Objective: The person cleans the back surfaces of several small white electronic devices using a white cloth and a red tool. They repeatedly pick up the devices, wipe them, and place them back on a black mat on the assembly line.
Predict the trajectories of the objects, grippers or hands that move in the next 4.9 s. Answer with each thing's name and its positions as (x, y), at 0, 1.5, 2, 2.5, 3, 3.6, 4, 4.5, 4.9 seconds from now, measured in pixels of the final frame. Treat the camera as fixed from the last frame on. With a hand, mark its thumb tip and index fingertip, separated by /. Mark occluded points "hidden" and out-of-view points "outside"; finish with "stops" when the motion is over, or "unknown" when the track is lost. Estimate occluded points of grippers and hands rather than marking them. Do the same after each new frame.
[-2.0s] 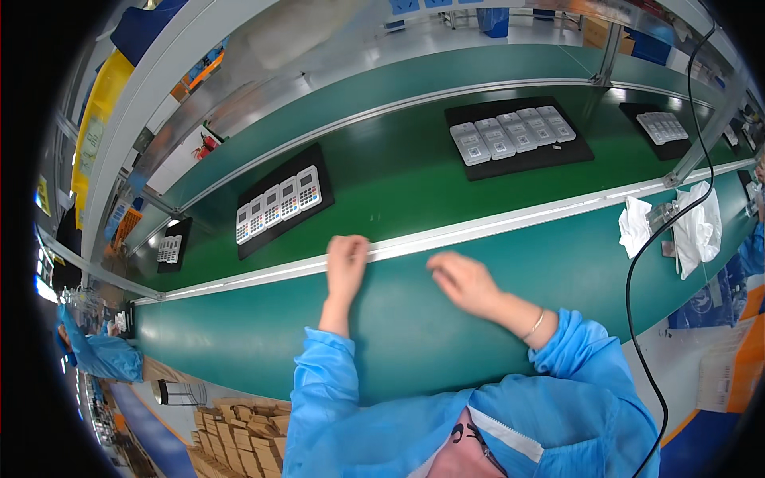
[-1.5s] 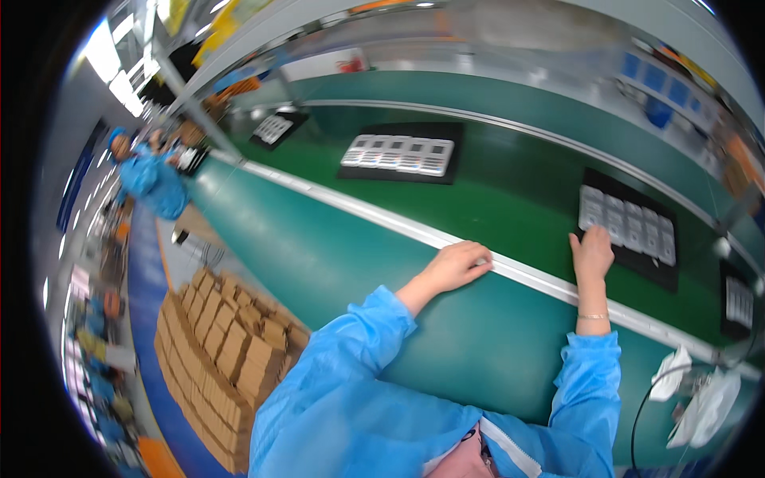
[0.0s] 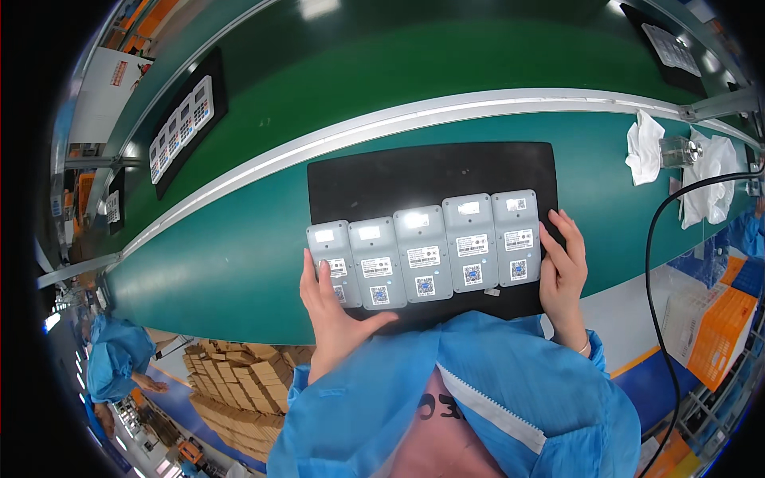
set of five white keypad devices: (423, 253) (431, 249) (426, 255) (426, 260) (432, 275) (445, 301) (424, 267) (446, 334) (422, 323)
left hand: (391, 314)/(318, 257) (381, 313)/(320, 258) (361, 308)/(303, 259) (381, 300)/(345, 237) (391, 284)/(352, 220) (431, 298)/(380, 217) (361, 258)/(380, 218) (445, 376)/(406, 259) (436, 373)/(387, 275)
right hand: (555, 257)/(541, 225) (575, 243)/(556, 221) (551, 252)/(556, 210) (467, 290)/(475, 234) (426, 286)/(422, 236) (395, 273)/(431, 186) (404, 278)/(440, 194) (443, 316)/(497, 274) (448, 303)/(468, 233)

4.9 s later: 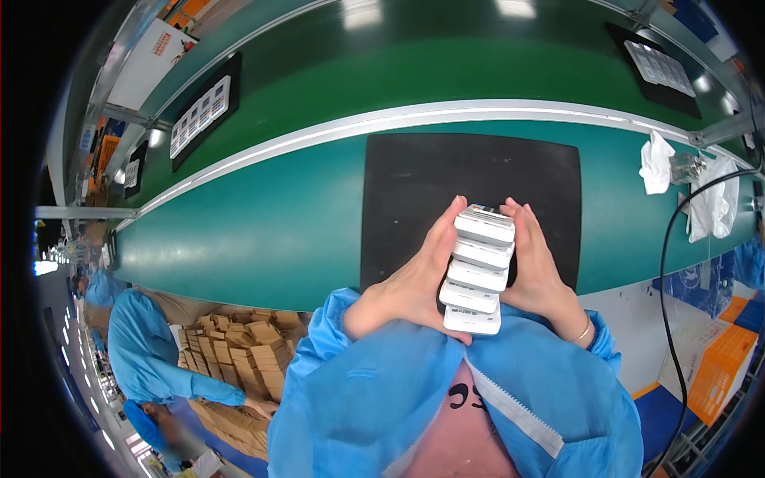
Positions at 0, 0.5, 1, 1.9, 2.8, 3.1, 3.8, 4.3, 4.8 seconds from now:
set of five white keypad devices: (478, 269) (502, 274) (486, 268) (475, 264) (504, 270) (504, 272) (508, 269) (489, 270) (492, 269)
white cloth: (655, 163) (655, 163) (653, 162) (691, 193) (516, 222) (528, 202) (540, 201) (616, 206) (616, 206)
left hand: (469, 346)/(454, 220) (486, 338)/(491, 236) (480, 319)/(491, 242) (473, 284)/(470, 224) (503, 308)/(516, 252) (505, 306)/(520, 253) (503, 308)/(522, 254) (485, 303)/(497, 257) (487, 301)/(500, 254)
right hand: (482, 284)/(515, 206) (487, 278)/(524, 214) (661, 179)/(664, 184) (701, 173)/(700, 167) (539, 242)/(523, 226) (536, 247)/(516, 223) (549, 203)/(529, 182) (672, 210)/(674, 208) (673, 204)/(679, 189)

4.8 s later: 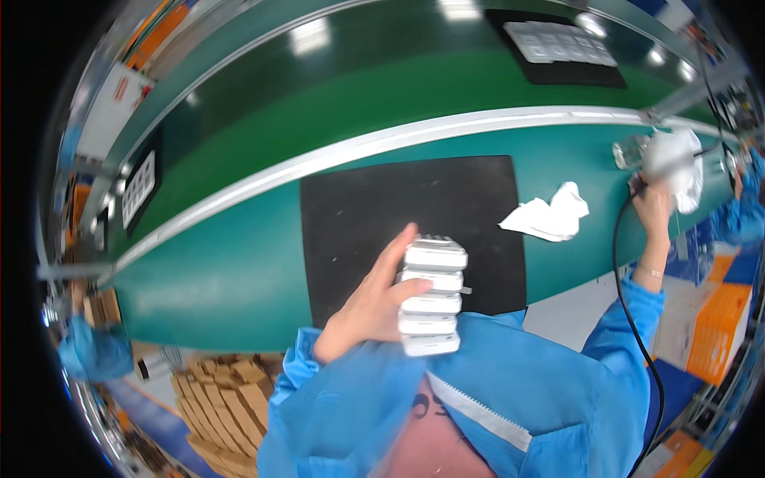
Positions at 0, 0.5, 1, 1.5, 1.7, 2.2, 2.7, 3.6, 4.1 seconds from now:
set of five white keypad devices: (430, 295) (439, 296) (442, 298) (439, 297) (440, 297) (435, 294) (431, 293) (445, 280) (427, 280)
small red tool: (637, 185) (478, 243) (401, 217) (390, 213) (437, 239) (513, 176) (625, 188) stops
left hand: (433, 325)/(432, 282) (445, 332)/(444, 281) (448, 332)/(453, 280) (444, 333)/(449, 280) (446, 332)/(447, 280) (441, 329)/(430, 273) (442, 333)/(394, 240) (453, 334)/(397, 233) (440, 335)/(402, 237)
right hand: (635, 193)/(641, 176) (470, 245)/(474, 217) (404, 226)/(409, 209) (394, 216)/(404, 200) (429, 239)/(439, 219) (515, 171)/(515, 164) (532, 267)/(541, 211) (443, 292)/(452, 228) (462, 290)/(459, 226)

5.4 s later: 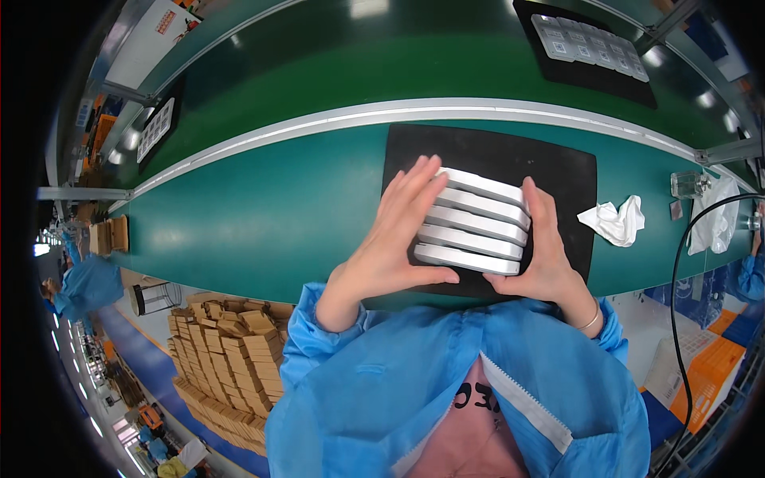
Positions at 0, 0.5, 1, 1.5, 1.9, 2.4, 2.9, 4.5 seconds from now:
black mat: (488, 213) (488, 213) (488, 213) (509, 190) (505, 189) (494, 219) (494, 219) (245, 81)
set of five white keypad devices: (473, 222) (433, 237) (458, 203) (511, 208) (512, 204) (496, 240) (495, 230) (239, 81)
white cloth: (614, 221) (609, 216) (659, 214) stops
left hand: (453, 282)/(441, 168) (411, 277)/(391, 198) (462, 261)/(411, 196) (477, 264)/(472, 166) (457, 256)/(448, 161) (451, 289)/(481, 189) (444, 276)/(467, 188) (255, 129)/(239, 126)
right hand: (491, 273)/(524, 177) (591, 220)/(595, 193) (506, 284)/(546, 199) (549, 246)/(559, 167) (582, 215)/(596, 130) (499, 306)/(523, 212) (497, 288)/(500, 196) (391, 283)/(370, 276)

